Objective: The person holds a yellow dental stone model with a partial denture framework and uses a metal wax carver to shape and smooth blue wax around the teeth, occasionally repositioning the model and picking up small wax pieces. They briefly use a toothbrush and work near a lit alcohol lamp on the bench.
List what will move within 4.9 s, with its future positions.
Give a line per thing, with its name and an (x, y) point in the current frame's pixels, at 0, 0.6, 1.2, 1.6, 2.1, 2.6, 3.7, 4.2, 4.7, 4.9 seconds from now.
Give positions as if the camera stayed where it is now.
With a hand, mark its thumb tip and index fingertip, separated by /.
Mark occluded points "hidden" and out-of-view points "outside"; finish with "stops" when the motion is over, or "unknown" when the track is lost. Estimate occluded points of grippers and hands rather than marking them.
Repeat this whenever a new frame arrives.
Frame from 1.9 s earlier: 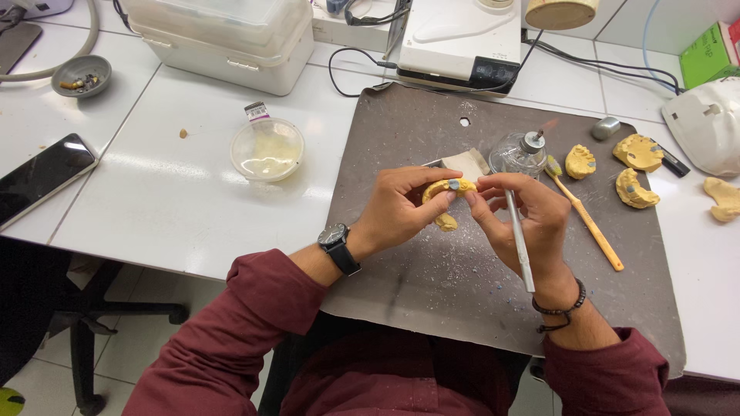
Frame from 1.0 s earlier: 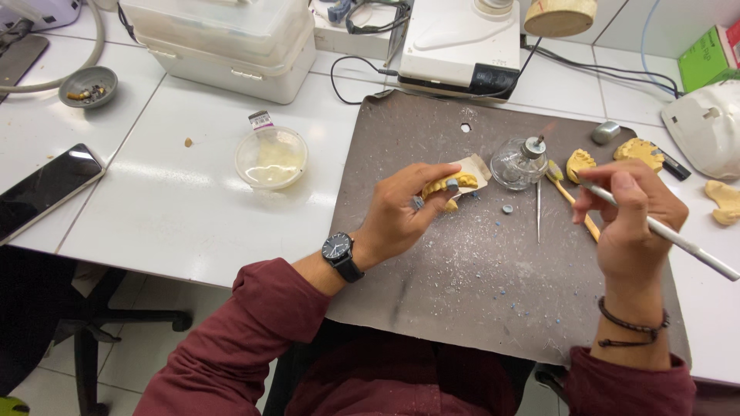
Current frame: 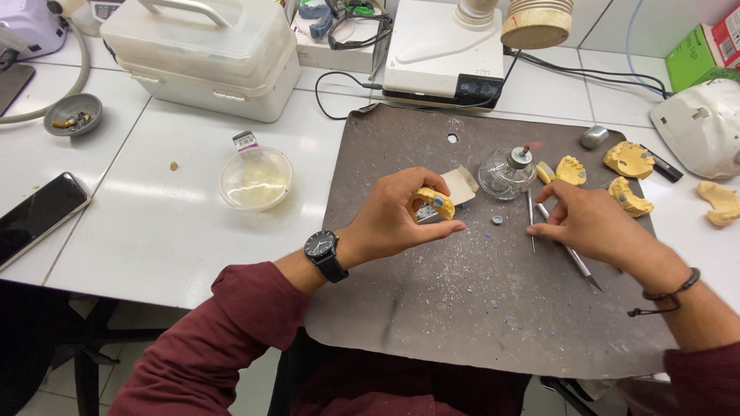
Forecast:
yellow dental arch model with blue wax: (432, 203) (427, 222) (421, 215) (418, 211) (427, 212) (439, 207) (444, 212) stops
craft knife with thick silver handle: (570, 250) (570, 250) (514, 233) (512, 217) stops
thin double-ended metal wax carver: (531, 217) (531, 217) (547, 209) (583, 145) (627, 206) (516, 235) (509, 259) (505, 262) (526, 242) (523, 250)
left hand: (457, 230)/(442, 196) (446, 242)/(436, 215) (442, 235)/(431, 207) (441, 229)/(429, 202) (451, 233)/(437, 209) (466, 224)/(450, 195) (465, 227)/(459, 199) (465, 226)/(458, 201) (467, 235)/(460, 211) (465, 237)/(458, 212)
right hand: (530, 230)/(542, 205) (540, 204)/(549, 178) (537, 202)/(550, 176) (569, 156)/(567, 147) (663, 183)/(586, 180) (472, 213)/(474, 197) (462, 218)/(480, 218) (461, 218)/(478, 218) (474, 218)/(488, 214) (469, 224)/(482, 221)

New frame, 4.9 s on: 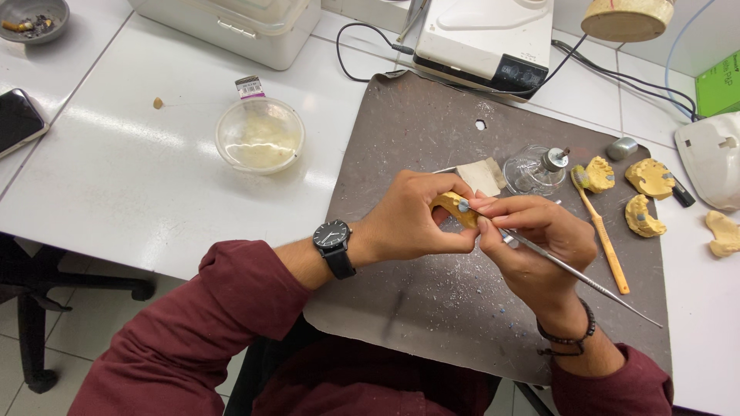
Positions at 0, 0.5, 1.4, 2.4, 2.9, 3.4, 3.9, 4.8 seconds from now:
thin double-ended metal wax carver: (567, 268) (558, 269) (564, 266) (567, 259) (560, 274) (555, 272) (548, 275) (548, 276)

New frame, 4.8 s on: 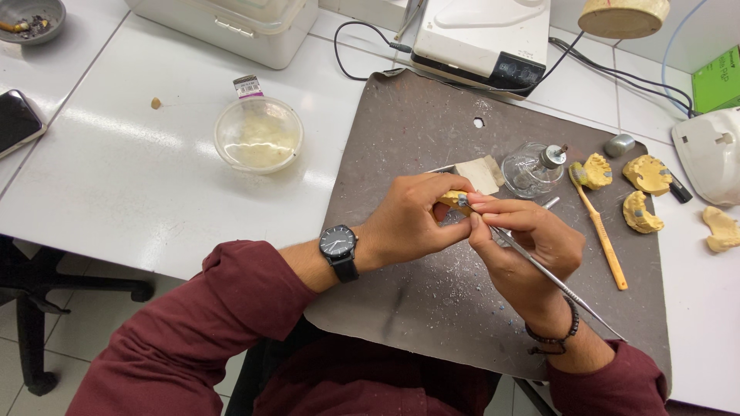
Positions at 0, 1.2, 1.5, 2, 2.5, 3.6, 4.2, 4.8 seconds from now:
yellow dental arch model with blue wax: (454, 201) (449, 212) (447, 210) (446, 210) (446, 210) (451, 216) (449, 212) (453, 208)
thin double-ended metal wax carver: (547, 273) (562, 277) (559, 278) (558, 276) (557, 277) (541, 313) (548, 302) (569, 277)
left hand: (474, 220)/(472, 193) (471, 230)/(468, 203) (471, 233)/(466, 203) (470, 232)/(466, 200) (471, 233)/(465, 198) (475, 238)/(474, 199) (472, 234)/(471, 196) (481, 230)/(478, 197)
right hand: (473, 217)/(486, 212) (478, 231)/(491, 227) (474, 230)/(488, 228) (473, 229)/(488, 227) (472, 230)/(486, 229) (467, 244)/(492, 241) (468, 235)/(489, 235) (488, 224)/(505, 221)

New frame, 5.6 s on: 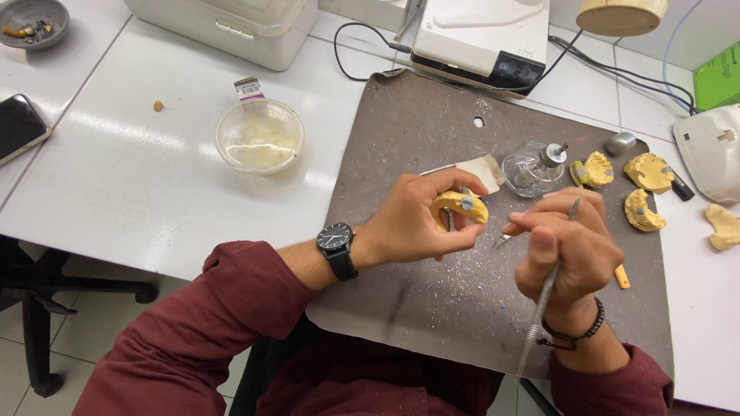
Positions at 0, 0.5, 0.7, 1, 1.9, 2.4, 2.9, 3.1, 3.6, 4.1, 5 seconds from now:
yellow dental arch model with blue wax: (459, 206) (479, 311) (478, 309) (455, 193) (448, 192) (451, 195) (452, 192) (454, 189) (458, 191) (459, 198) (457, 197)
thin double-ended metal wax carver: (547, 289) (577, 302) (586, 305) (591, 262) (550, 246) (551, 257) (547, 251) (550, 241) (558, 243) stops
left hand: (481, 229)/(485, 195) (493, 351)/(503, 309) (487, 343)/(497, 306) (477, 220)/(471, 190) (470, 219)/(459, 188) (471, 219)/(470, 189) (475, 221)/(477, 184) (471, 232)/(483, 176) (475, 229)/(487, 165) (474, 238)/(486, 177) (472, 240)/(484, 180)
right hand: (535, 220)/(515, 217) (587, 244)/(527, 217) (600, 251)/(531, 212) (544, 195)/(526, 182) (480, 208)/(488, 196) (481, 208)/(490, 202) (482, 205)/(492, 194) (491, 195)/(501, 185) (492, 198)/(501, 192) (492, 198)/(501, 194) (488, 203)/(496, 197)

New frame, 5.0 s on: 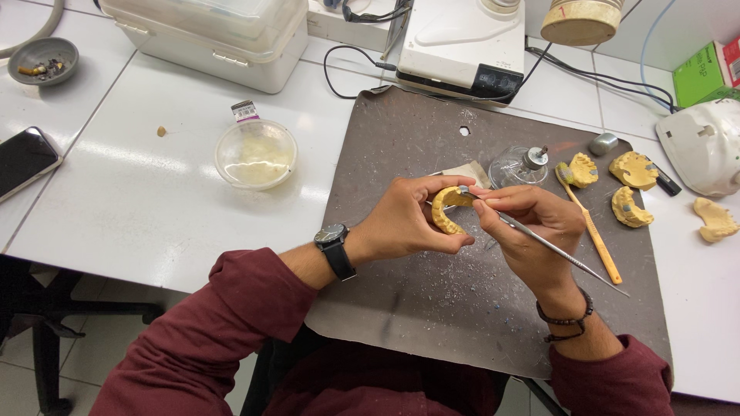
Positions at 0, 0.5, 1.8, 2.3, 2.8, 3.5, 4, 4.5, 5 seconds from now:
yellow dental arch model with blue wax: (449, 203) (445, 196) (442, 223) (441, 222) (439, 222) (437, 224) (437, 224) (437, 224) (433, 196)
thin double-ended metal wax carver: (547, 244) (542, 233) (550, 266) (544, 266) (543, 265) (541, 267) (543, 266) (541, 267) (645, 202)
left hand: (466, 244)/(474, 185) (463, 226)/(469, 178) (473, 227)/(467, 201) (470, 228)/(463, 201) (471, 228)/(462, 200) (469, 228)/(461, 201) (468, 230)/(460, 202) (468, 229)/(458, 202) (470, 219)/(454, 170)
right hand: (479, 207)/(487, 201) (480, 199)/(487, 187) (477, 223)/(492, 221) (474, 222)/(487, 222) (473, 222)/(486, 221) (471, 223)/(484, 222) (472, 224)/(484, 223) (469, 225)/(480, 222) (586, 173)/(594, 176)

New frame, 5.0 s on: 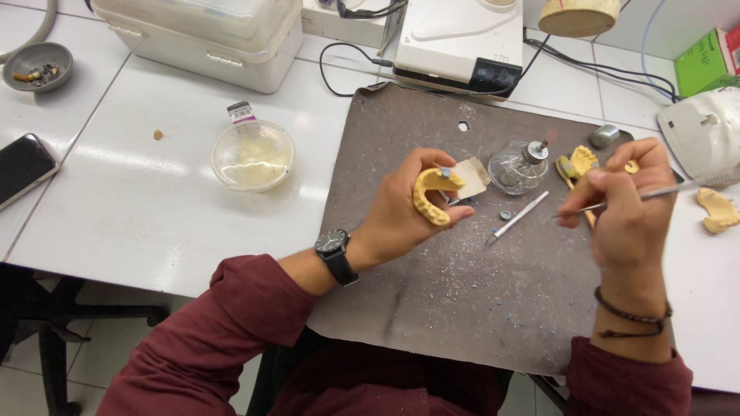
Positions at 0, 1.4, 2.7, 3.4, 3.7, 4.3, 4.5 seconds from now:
yellow dental arch model with blue wax: (432, 193) (445, 189) (456, 229) stops
craft knife with thick silver handle: (517, 218) (565, 207) (548, 289) stops
thin double-ended metal wax carver: (647, 194) hidden (598, 220) stops
left hand: (471, 215)/(453, 166) (463, 218)/(459, 149) (474, 259)/(472, 199) stops
right hand: (587, 167)/(595, 169) (565, 184)/(571, 153) (470, 240)/(492, 238) stops

